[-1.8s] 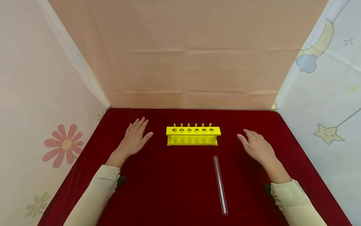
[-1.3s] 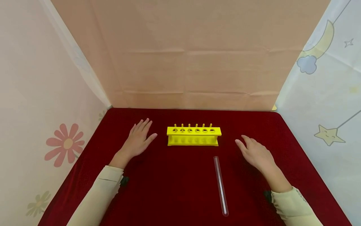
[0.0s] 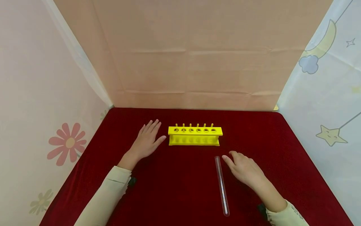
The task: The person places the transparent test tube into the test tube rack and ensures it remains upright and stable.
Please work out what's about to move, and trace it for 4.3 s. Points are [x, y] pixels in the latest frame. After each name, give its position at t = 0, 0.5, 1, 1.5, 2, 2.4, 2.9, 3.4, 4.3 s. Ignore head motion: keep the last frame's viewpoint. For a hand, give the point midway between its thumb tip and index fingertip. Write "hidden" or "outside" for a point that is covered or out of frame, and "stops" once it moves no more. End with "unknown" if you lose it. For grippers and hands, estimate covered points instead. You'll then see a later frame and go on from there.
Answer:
transparent test tube: [222, 185] [222, 185] [222, 185] [222, 185] [222, 186] [222, 185] [221, 183] [219, 177] [217, 160]
right hand: [230, 158] [225, 165] [223, 173] [223, 177] [223, 178] [221, 178] [220, 175] [216, 167] [217, 153]

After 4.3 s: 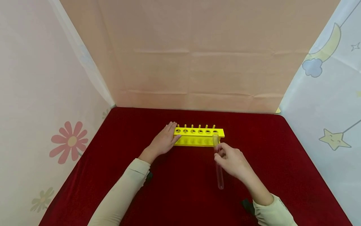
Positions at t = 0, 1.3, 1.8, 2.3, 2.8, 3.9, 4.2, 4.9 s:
transparent test tube: [218, 162] [213, 155] [211, 152] [208, 148] [204, 144] [199, 136] [198, 134] [196, 126]
right hand: [219, 155] [214, 148] [212, 146] [209, 142] [205, 138] [199, 131] [199, 129] [197, 119]

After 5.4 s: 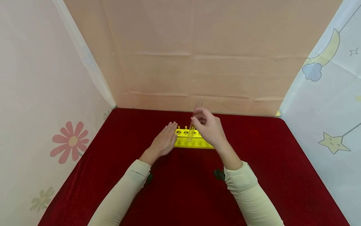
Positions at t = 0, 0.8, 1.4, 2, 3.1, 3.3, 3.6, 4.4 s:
transparent test tube: [194, 122] [190, 117] [188, 117] [186, 116] [183, 116] stops
right hand: [195, 117] [191, 113] [189, 111] [187, 109] [184, 110] [183, 110] [182, 111] [181, 112]

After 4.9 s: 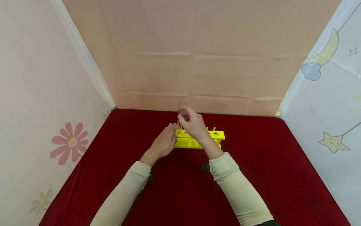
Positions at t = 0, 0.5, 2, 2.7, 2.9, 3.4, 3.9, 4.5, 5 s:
transparent test tube: [180, 120] [180, 121] [179, 125] [179, 126] stops
right hand: [180, 114] [180, 116] [179, 120] [179, 121] [179, 121] [179, 122] stops

